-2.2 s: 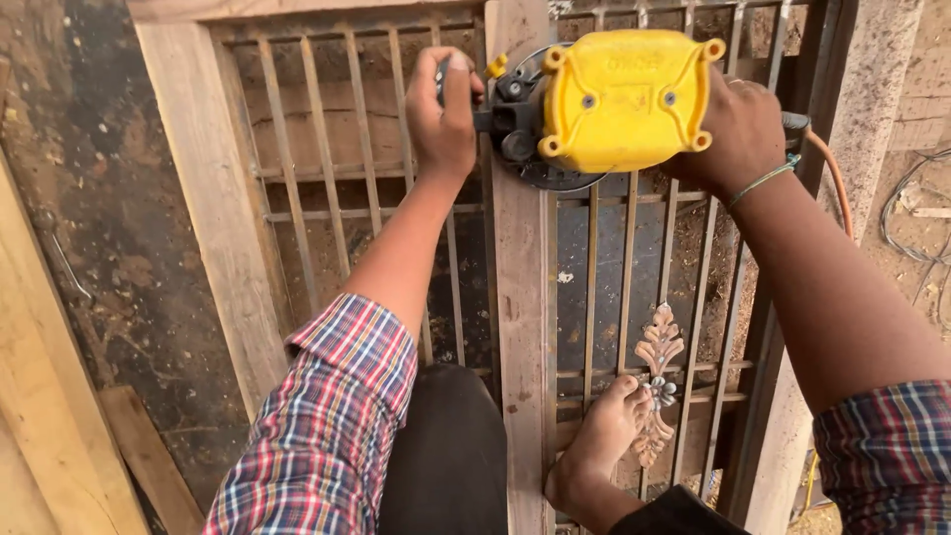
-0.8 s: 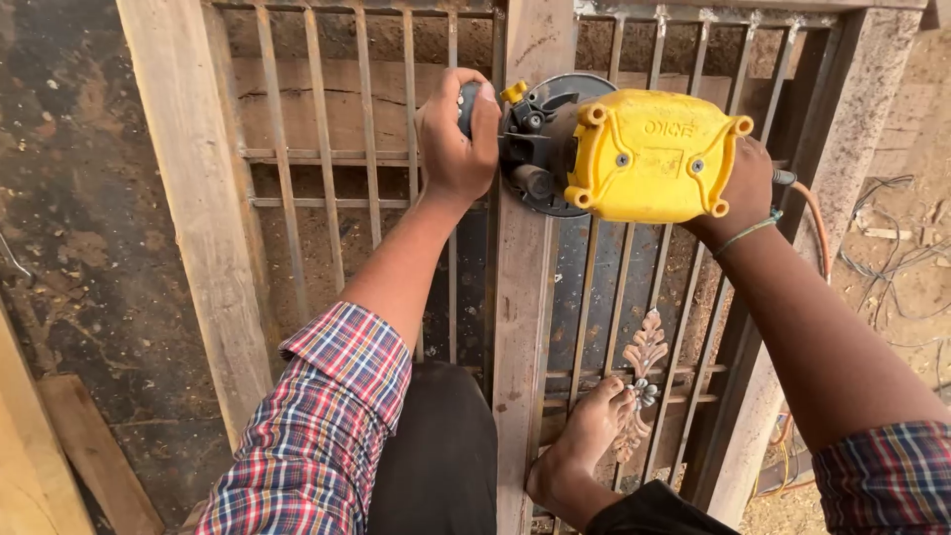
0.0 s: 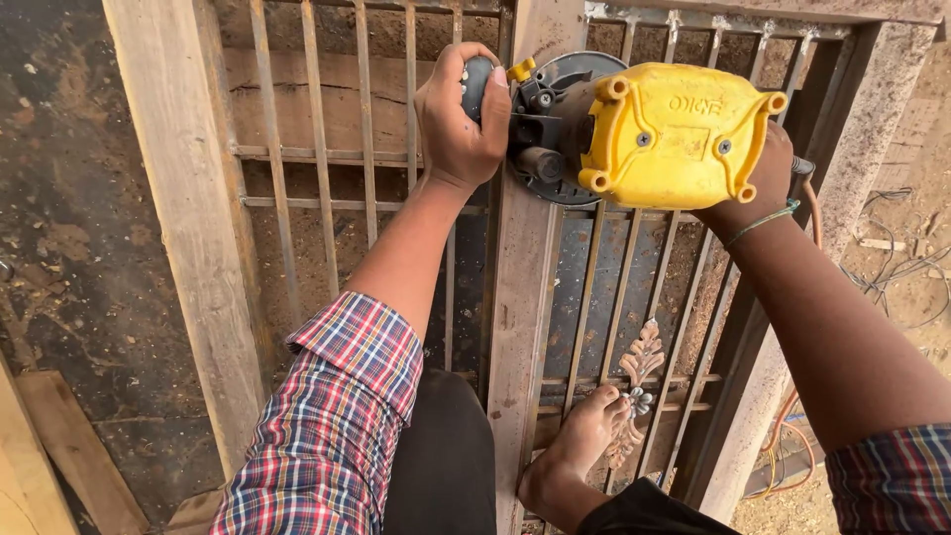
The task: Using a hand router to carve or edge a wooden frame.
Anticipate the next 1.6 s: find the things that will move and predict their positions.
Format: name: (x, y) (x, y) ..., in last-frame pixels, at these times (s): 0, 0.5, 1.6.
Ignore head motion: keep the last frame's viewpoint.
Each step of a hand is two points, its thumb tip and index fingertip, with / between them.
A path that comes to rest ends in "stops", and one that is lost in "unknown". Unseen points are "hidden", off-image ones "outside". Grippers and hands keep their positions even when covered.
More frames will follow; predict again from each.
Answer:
yellow and black hand router: (651, 137) (648, 123) (659, 91)
left hand: (496, 72)/(492, 59) (501, 60)/(492, 44) (505, 35)/(490, 17)
right hand: (665, 150)/(690, 122) (674, 143)/(700, 133) (659, 115)/(689, 80)

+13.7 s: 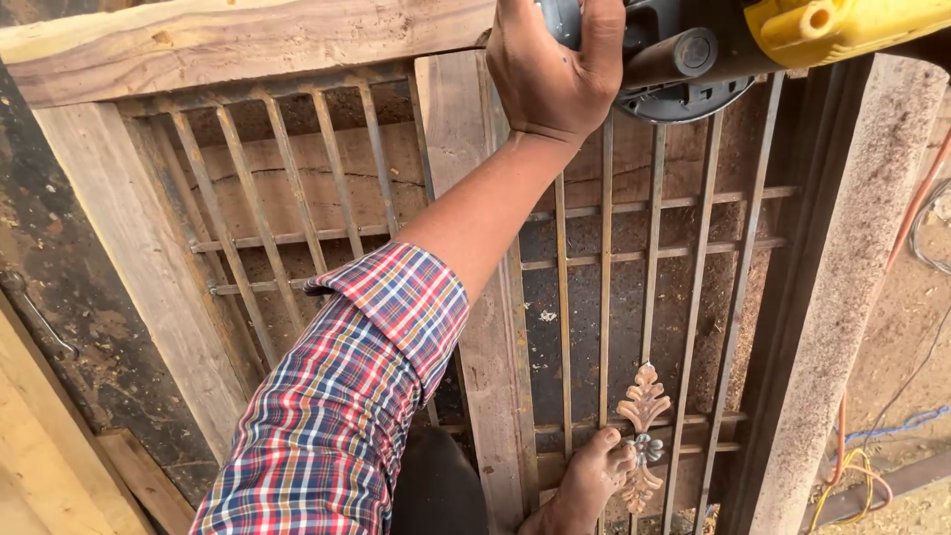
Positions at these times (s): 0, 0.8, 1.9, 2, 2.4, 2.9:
yellow and black hand router: (736, 37) (738, 46) (744, 49) (746, 51) (751, 60) (746, 63)
left hand: outside outside outside outside outside/(609, 20) outside/(611, 26)
right hand: (610, 486)/(615, 494) (603, 429)/(610, 446) (593, 429)/(598, 441) (594, 429)/(599, 442) (588, 432)/(597, 448) (588, 434)/(587, 446)

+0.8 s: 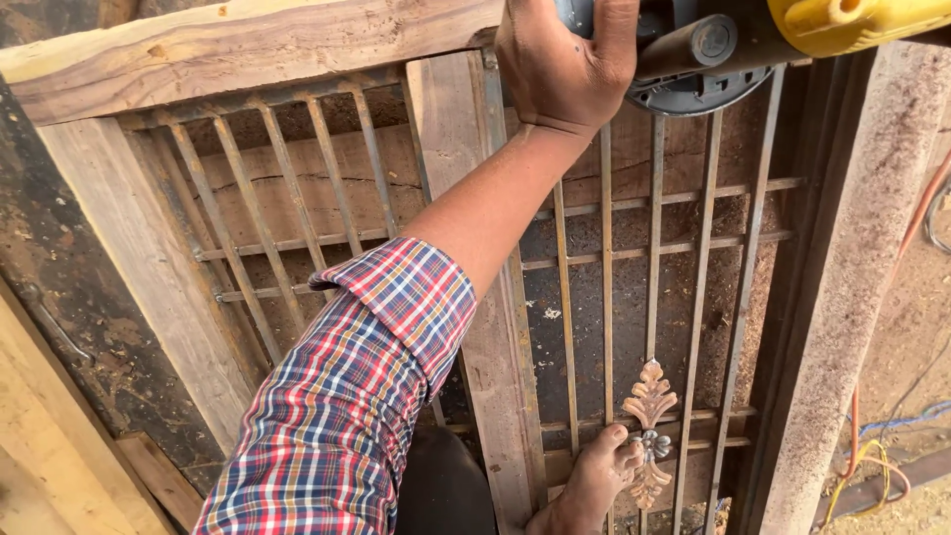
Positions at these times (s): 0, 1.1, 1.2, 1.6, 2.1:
yellow and black hand router: (750, 36) (757, 39) (759, 41) (765, 49) (759, 53)
left hand: outside outside outside outside/(616, 17) outside/(618, 23)
right hand: (621, 429)/(628, 445) (610, 428)/(616, 440) (611, 428)/(617, 441) (605, 432)/(614, 447) (605, 434)/(604, 445)

